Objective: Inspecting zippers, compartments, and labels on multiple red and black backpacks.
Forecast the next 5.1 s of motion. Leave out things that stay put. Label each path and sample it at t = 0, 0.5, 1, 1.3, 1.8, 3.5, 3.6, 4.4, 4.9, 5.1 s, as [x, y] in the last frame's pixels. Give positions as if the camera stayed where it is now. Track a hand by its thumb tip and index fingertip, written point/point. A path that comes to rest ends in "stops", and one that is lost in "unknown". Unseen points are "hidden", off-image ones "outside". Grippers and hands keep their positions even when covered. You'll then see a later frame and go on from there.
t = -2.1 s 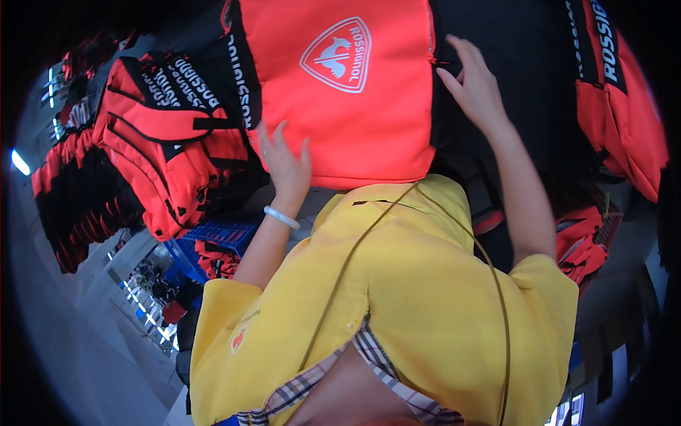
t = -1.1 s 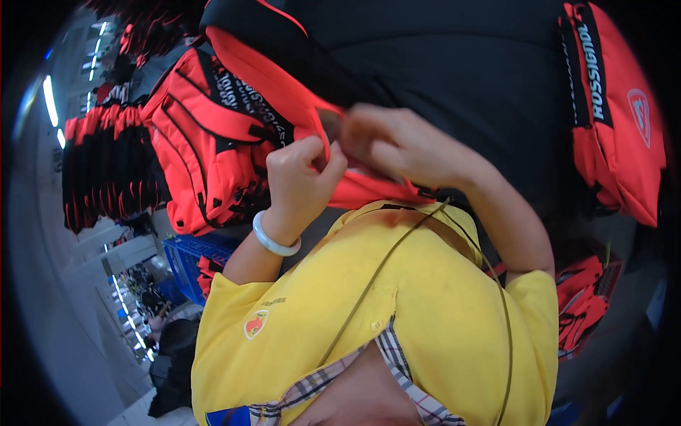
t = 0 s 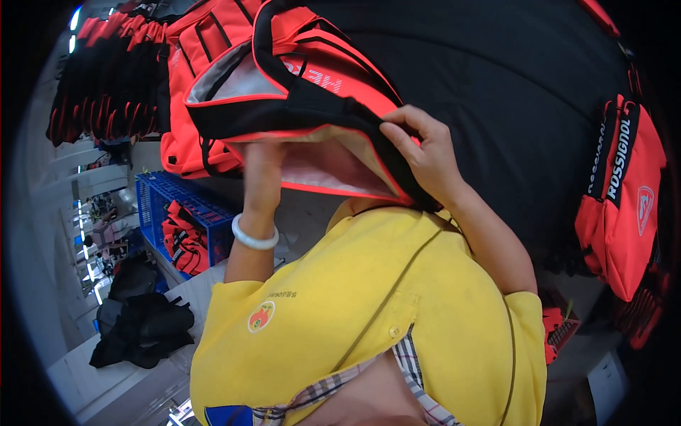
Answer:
red and black Rossignol backpack: [314, 106] [305, 132] [336, 138] [354, 131] [373, 112] [565, 211] [563, 208] [430, 142] [457, 135] [455, 138]
left hand: [283, 141]/[288, 116] [214, 141]/[237, 126] [261, 151]/[305, 125] [303, 154]/[345, 138] [361, 153]/[378, 140] [559, 93]/[575, 109] [553, 85]/[570, 106] [362, 112]/[361, 104] [401, 42]/[412, 20] [423, 49]/[430, 35]
right hand: [384, 133]/[385, 122] [368, 154]/[364, 171] [446, 187]/[434, 174] [372, 135]/[374, 130] [474, 80]/[446, 95] [611, 61]/[617, 106] unknown

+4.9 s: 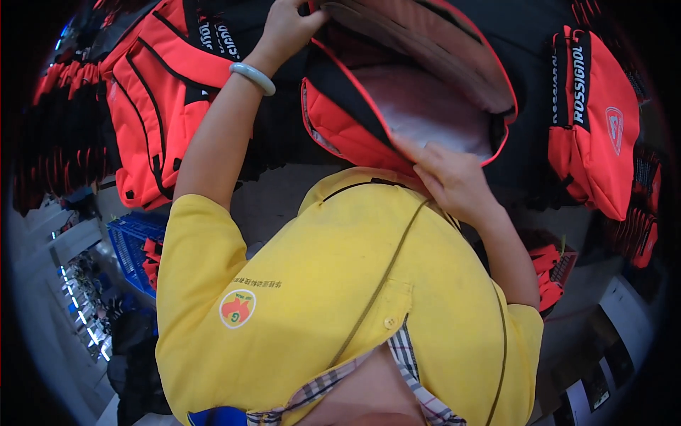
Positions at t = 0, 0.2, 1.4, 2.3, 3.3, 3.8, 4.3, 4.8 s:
red and black Rossignol backpack: [404, 91] [404, 95] [451, 125] [439, 116] [447, 128] [452, 121] [458, 127] [464, 128]
left hand: [328, 14]/outside [350, 13]/outside [335, 104]/[371, 71] [338, 107]/[380, 75] [339, 125]/[376, 95] [363, 117]/[409, 91] [369, 109]/[417, 80] [364, 106]/[413, 78]
right hand: [427, 169]/[406, 144] [427, 177]/[413, 161] [374, 131]/[382, 117] [384, 134]/[380, 126] [388, 155]/[399, 156] [415, 151]/[412, 134] [427, 140]/[422, 116] [413, 142]/[415, 131]

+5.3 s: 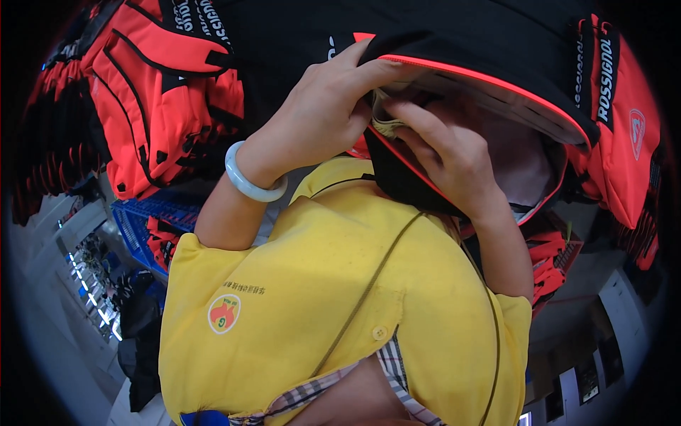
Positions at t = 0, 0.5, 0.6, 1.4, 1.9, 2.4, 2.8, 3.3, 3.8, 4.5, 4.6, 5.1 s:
red and black Rossignol backpack: [479, 117] [475, 112] [474, 111] [469, 113] [451, 105] [555, 31] hidden [532, 38] [488, 150] [456, 141] [459, 125] [433, 82]
left hand: [361, 100]/[418, 66] [353, 102]/[412, 75] [357, 103]/[415, 73] [371, 94]/[421, 64] [408, 7]/outside unknown
right hand: [402, 131]/[406, 124] [397, 133]/[415, 126] [400, 134]/[419, 129] [440, 112]/[431, 101] [455, 134]/[448, 118] unknown

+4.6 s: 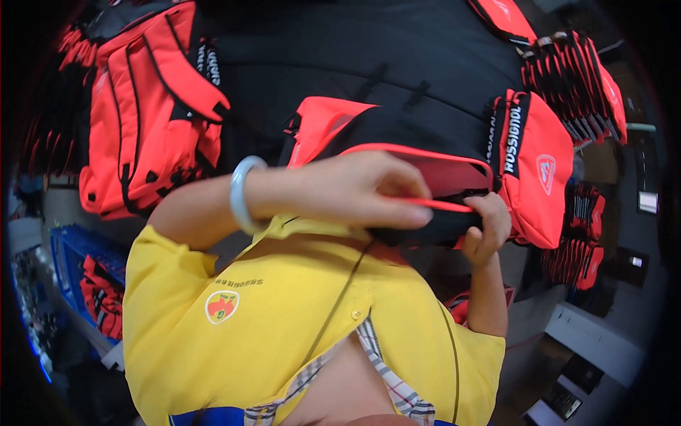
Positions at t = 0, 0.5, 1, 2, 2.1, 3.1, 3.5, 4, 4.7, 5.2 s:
red and black Rossignol backpack: [399, 170] [379, 154] [376, 150] [370, 93] [367, 98] [326, 105] [212, 16] [360, 136] [367, 137] [372, 141]
small black thread snips: hidden hidden hidden hidden hidden hidden hidden hidden [479, 187] [456, 153]
left hand: [419, 222]/[418, 210] [394, 237]/[409, 222] [330, 179]/[329, 178] outside outside/[169, 4] [462, 15]/[437, 23] unknown
right hand: [468, 226]/[472, 199] [448, 237]/[446, 226] [391, 226]/[407, 222] [529, 125]/[516, 128] [529, 125]/[515, 129] [512, 110]/[521, 95] [388, 240]/[381, 235] [385, 265]/[393, 266] [459, 160]/[474, 136] [422, 144]/[427, 127]

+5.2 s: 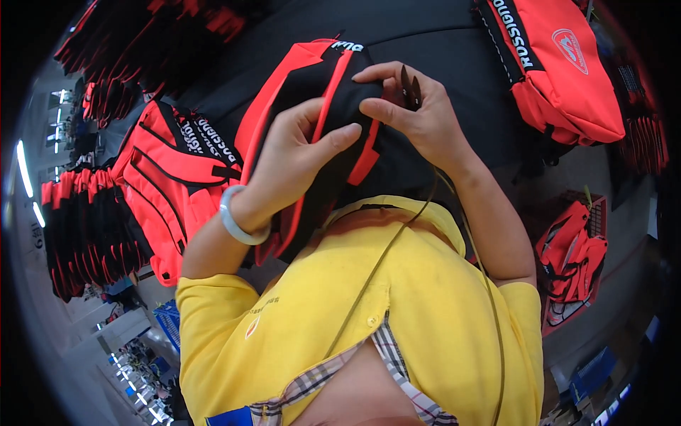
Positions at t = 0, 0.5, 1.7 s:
red and black Rossignol backpack: [309, 138] [321, 127] [327, 132]
small black thread snips: [411, 91] [446, 152] [446, 161]
left hand: [358, 131]/[356, 119] [376, 121]/[382, 112] [386, 126]/[393, 124]
right hand: [361, 107]/[362, 85] [400, 146]/[406, 131] [405, 152]/[412, 141]

